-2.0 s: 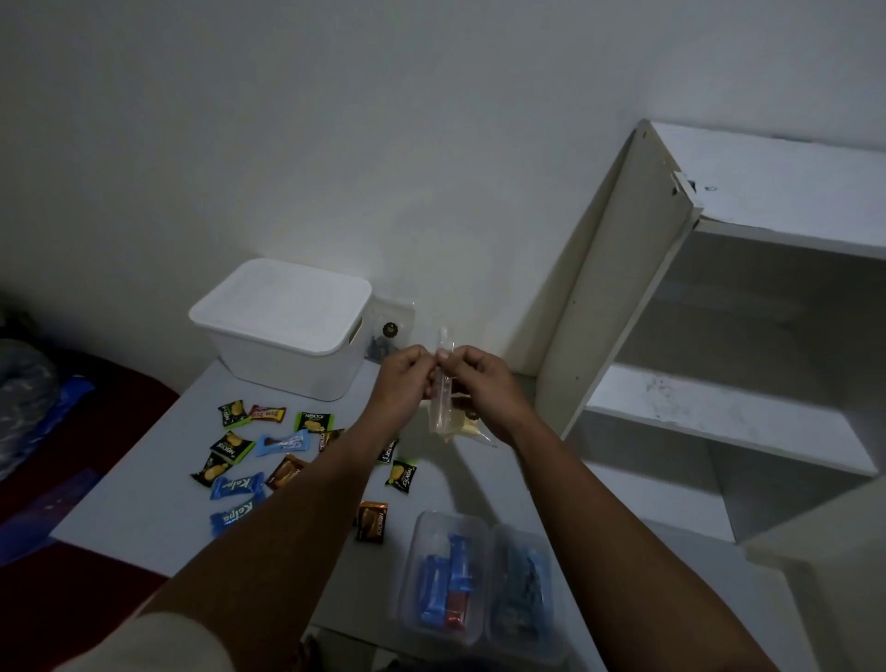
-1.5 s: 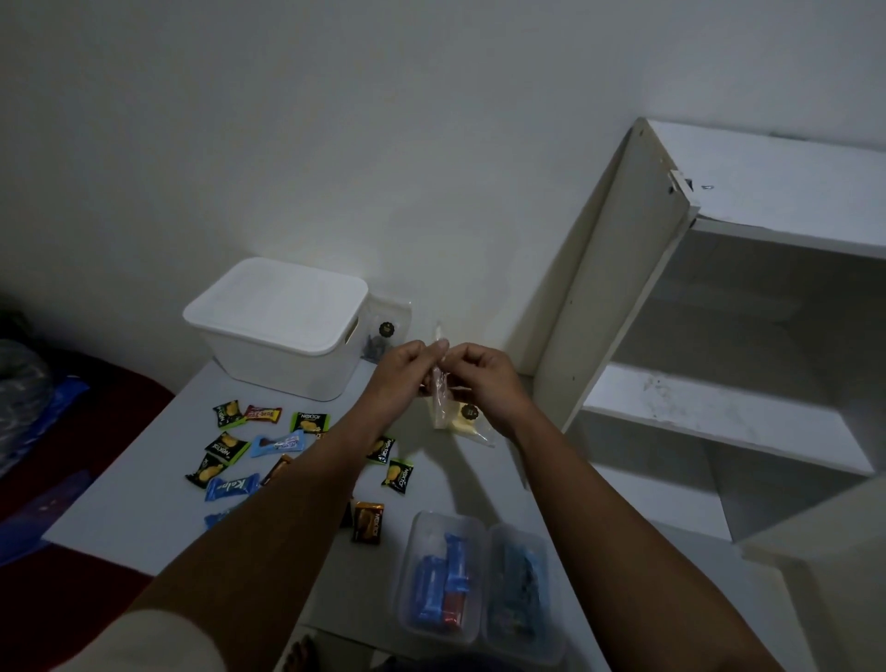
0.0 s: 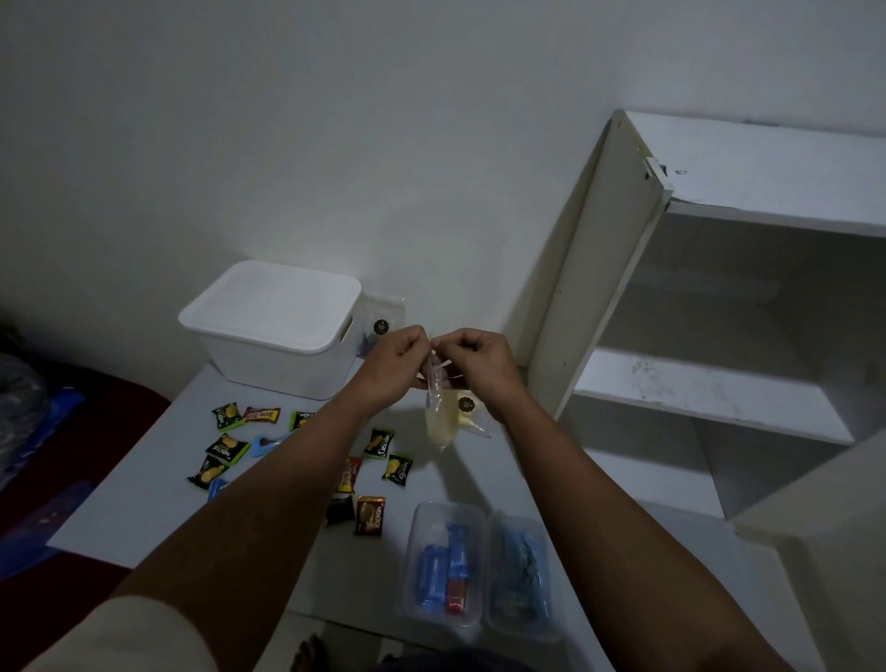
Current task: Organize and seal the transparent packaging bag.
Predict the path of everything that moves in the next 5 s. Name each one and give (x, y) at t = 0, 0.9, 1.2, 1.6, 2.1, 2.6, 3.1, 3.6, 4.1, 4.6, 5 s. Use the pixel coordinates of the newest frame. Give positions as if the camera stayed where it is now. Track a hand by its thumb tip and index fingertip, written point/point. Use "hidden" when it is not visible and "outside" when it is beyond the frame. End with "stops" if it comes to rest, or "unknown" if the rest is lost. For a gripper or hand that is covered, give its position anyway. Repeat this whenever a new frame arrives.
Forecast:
large clear zip bag of yellow sticks: (442, 407) (439, 391) (434, 367) (425, 348) (427, 357) (426, 401) (370, 384) (371, 346) (390, 362) (407, 337) (401, 336)
left hand: (425, 338)/(428, 361) (435, 358)/(433, 372) (429, 349)/(429, 371) (428, 365)/(426, 377) (421, 354)/(424, 371) (395, 348)/(396, 320) (365, 316)/(365, 322) (363, 350)/(365, 345) (379, 350)/(385, 351) (397, 349)/(389, 331) (393, 339)/(373, 320)
right hand: (437, 346)/(434, 354) (450, 382)/(446, 376) (442, 398)/(441, 379) (438, 394)/(439, 375) (439, 380)/(436, 382) (439, 357)/(438, 369) (419, 329)/(413, 340) (404, 293)/(400, 303) (410, 349)/(406, 355) (426, 333)/(421, 332) (425, 335)/(437, 334)

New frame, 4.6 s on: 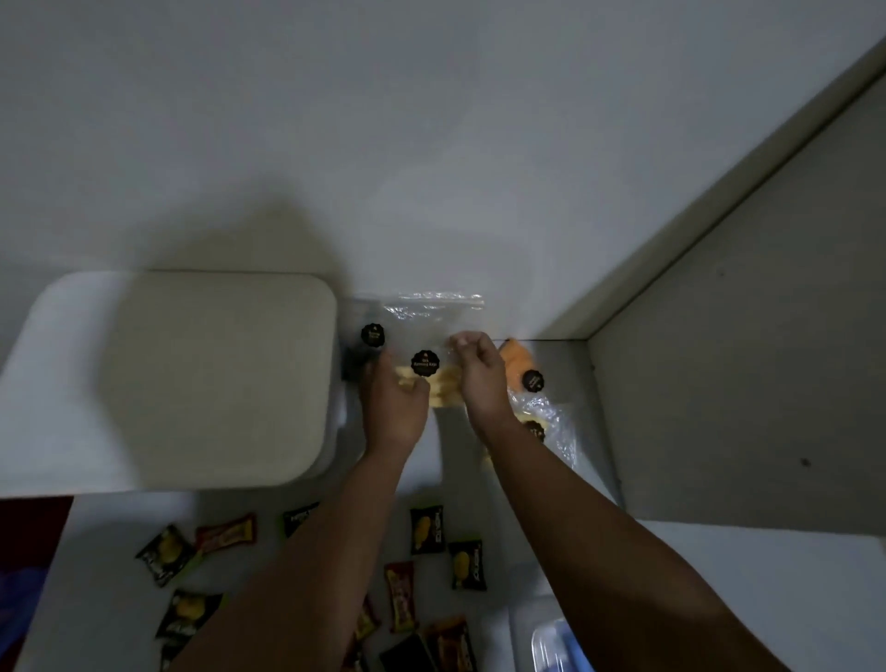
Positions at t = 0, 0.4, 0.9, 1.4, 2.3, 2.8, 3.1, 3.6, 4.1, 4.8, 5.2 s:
clear zip bag of orange snack: (522, 371) (522, 371) (522, 371) (522, 371) (494, 495) (419, 613) (425, 592) (399, 620) (394, 599) (362, 607) (348, 626)
left hand: (421, 384)/(395, 348) (409, 367)/(363, 335) (450, 378)/(409, 343) (535, 432)/(532, 405) (520, 457)/(522, 488) (406, 637)/(377, 667) (369, 613)/(383, 611) (370, 607)/(357, 651) (297, 596)/(348, 639) (304, 638)/(332, 643) (322, 656)/outside
right hand: (460, 345)/(452, 345) (456, 345)/(469, 331) (569, 392)/(585, 386) (569, 395)/(567, 406) (535, 485)/(550, 462) (471, 560)/(468, 561) (449, 609)/(461, 602) outside/(439, 640) (452, 646)/(454, 598) (423, 633)/(429, 649) (373, 661)/(373, 663)

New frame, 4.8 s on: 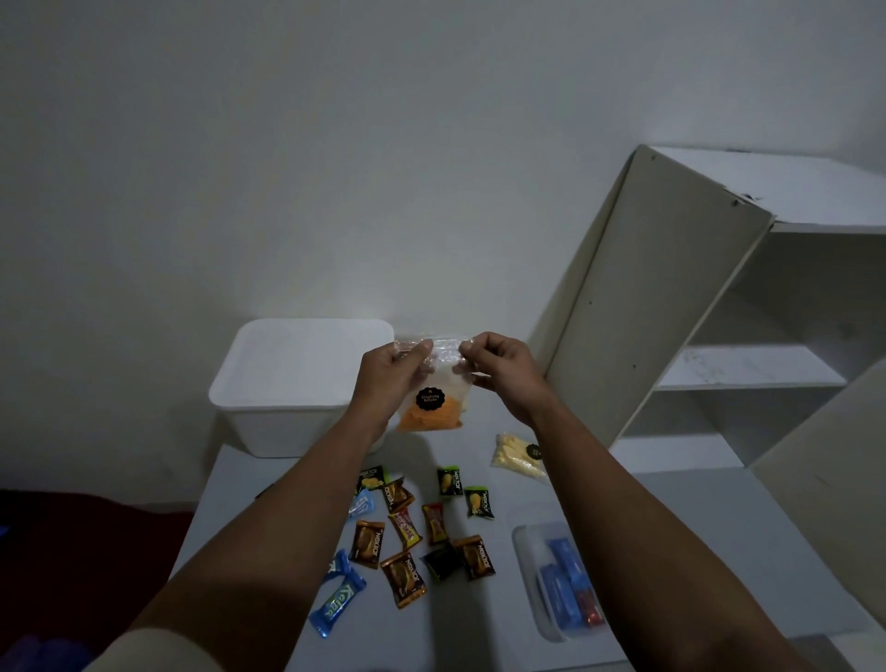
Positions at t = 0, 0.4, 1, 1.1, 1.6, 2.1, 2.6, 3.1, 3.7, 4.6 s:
clear zip bag of orange snack: (433, 391) (429, 394) (432, 396) (436, 394) (436, 393) (443, 397) (430, 417) (423, 418) (431, 420) (411, 413)
left hand: (426, 345)/(433, 356) (432, 347)/(434, 361) (412, 346)/(426, 365) (410, 346)/(425, 365) (415, 348)/(427, 365) (417, 349)/(429, 363) (416, 355)/(425, 380) (414, 359)/(426, 384) (403, 354)/(400, 361) (404, 366)/(406, 388)
right hand: (461, 349)/(464, 357) (447, 353)/(446, 359) (440, 352)/(445, 357) (444, 351)/(444, 355) (459, 353)/(461, 359) (450, 357)/(454, 366) (439, 368)/(442, 379) (432, 375)/(435, 385) (433, 372)/(441, 384) (419, 382)/(415, 374)

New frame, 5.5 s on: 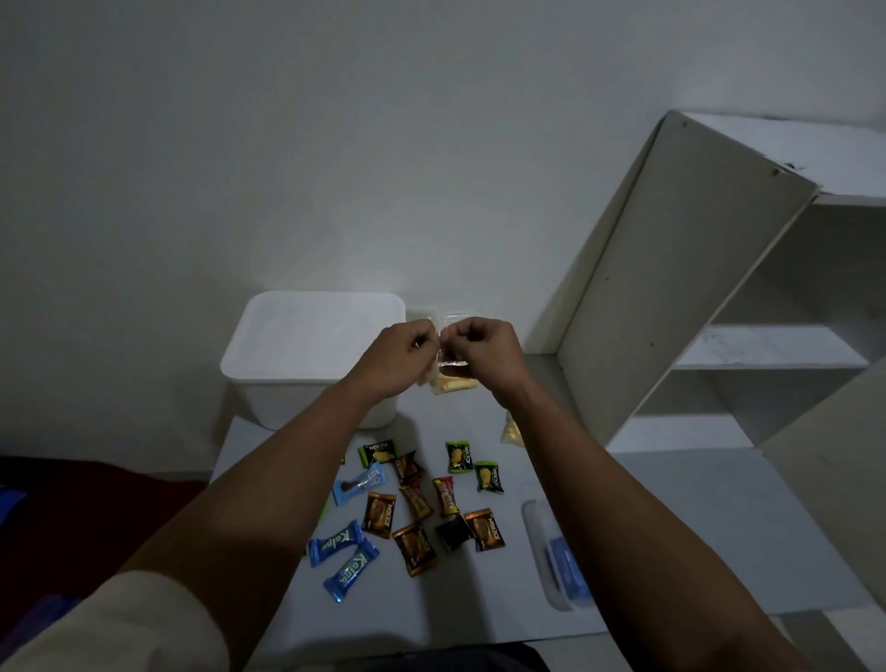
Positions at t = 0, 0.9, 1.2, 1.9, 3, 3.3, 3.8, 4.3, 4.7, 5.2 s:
clear zip bag of orange snack: (435, 355) (497, 372) (512, 343) (489, 333) (491, 340) (491, 340) (491, 340) (491, 340) (491, 340) hidden
small clear zip bag of yellow sticks: (514, 431) (514, 431) (514, 431) (514, 431) (527, 426) (513, 402) (462, 395) (432, 437) (447, 441) (452, 425)
left hand: (431, 341)/(431, 357) (473, 378)/(467, 357) (497, 367)/(501, 376) (470, 354)/(474, 364) (509, 417)/(509, 417) (513, 394)/(510, 401) (466, 374)/(469, 388) (427, 404)/(411, 430) (443, 383)/(449, 381) (439, 370)/(443, 384)
right hand: (450, 342)/(446, 346) (515, 370)/(509, 375) (517, 361)/(515, 356) (500, 352)/(500, 346) (544, 439)/(548, 439) (519, 389)/(520, 395) (471, 383)/(460, 386) (456, 401)/(455, 406) (469, 392)/(471, 410) (476, 380)/(477, 386)

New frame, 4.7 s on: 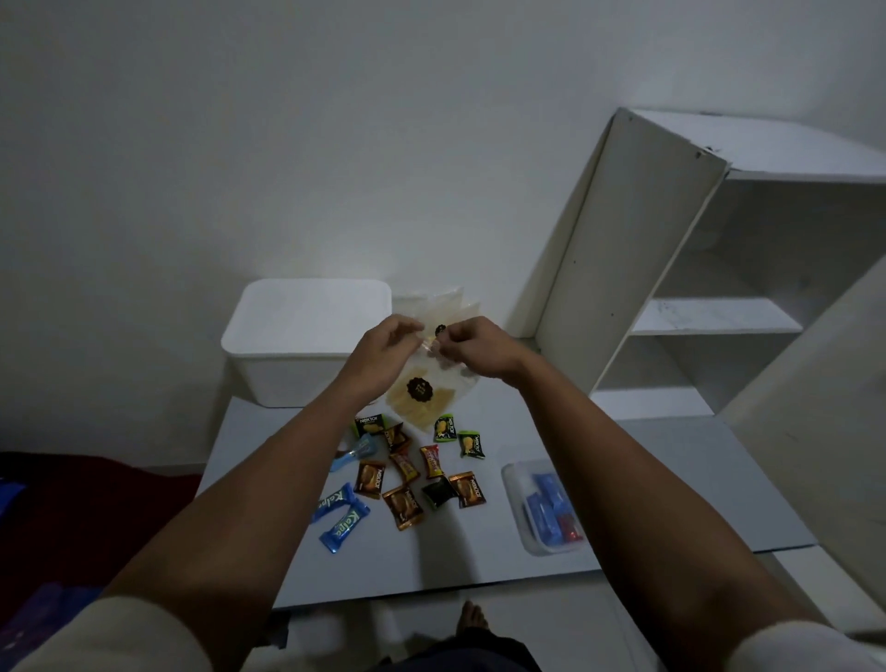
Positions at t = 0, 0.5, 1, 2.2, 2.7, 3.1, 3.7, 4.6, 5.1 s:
small clear zip bag of yellow sticks: (424, 389) (427, 375) (437, 375) (438, 366) (435, 365) (435, 373) (432, 379) (427, 394) (436, 371)
left hand: (418, 338)/(424, 337) (414, 326)/(418, 339) (417, 326)/(426, 340) (430, 329)/(433, 333) (412, 318)/(424, 329) (426, 328)/(430, 333) (417, 328)/(431, 342) (411, 332)/(413, 329) (418, 340)/(426, 352)
right hand: (441, 347)/(442, 359) (446, 333)/(448, 340) (449, 333)/(448, 339) (451, 326)/(450, 332) (460, 322)/(456, 327) (452, 328)/(451, 334) (446, 336)/(444, 343) (441, 350)/(446, 361) (432, 335)/(431, 350)

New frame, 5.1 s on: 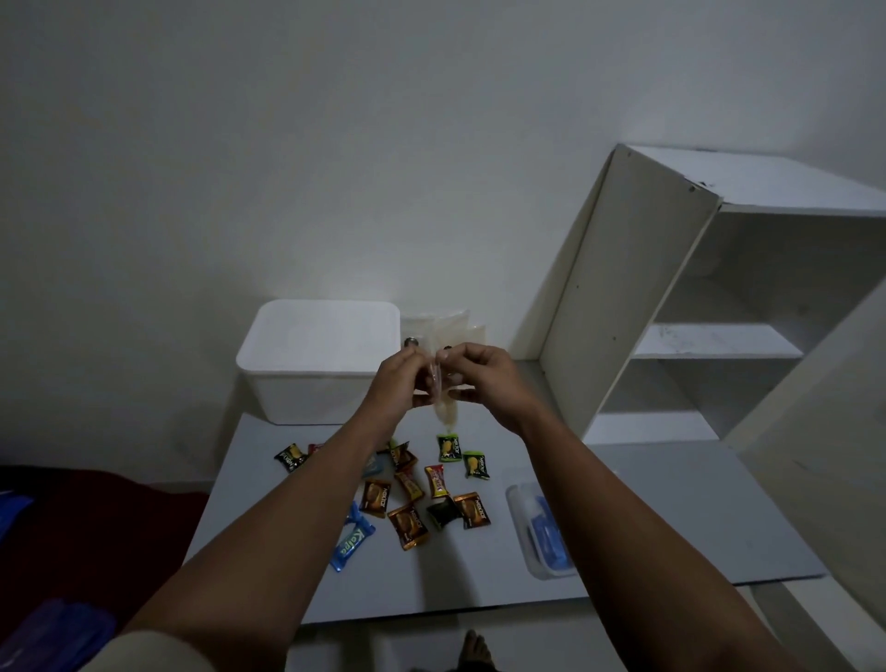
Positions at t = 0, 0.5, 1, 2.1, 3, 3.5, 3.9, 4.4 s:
small clear zip bag of yellow sticks: (443, 391) (442, 385) (465, 363) (522, 345) (520, 345) (515, 335) (517, 340) (506, 343)
left hand: (426, 360)/(434, 372) (434, 355)/(440, 375) (456, 330)/(455, 339) (518, 312)/(520, 324) (512, 308)/(514, 319) (500, 292)/(487, 301) (507, 306)/(512, 319) (507, 320)/(508, 332)
right hand: (440, 355)/(439, 369) (454, 363)/(455, 374) (479, 347)/(479, 352) (531, 317)/(533, 320) (532, 318)/(533, 319) (534, 308)/(530, 313) (518, 308)/(513, 315) (520, 320)/(517, 327)

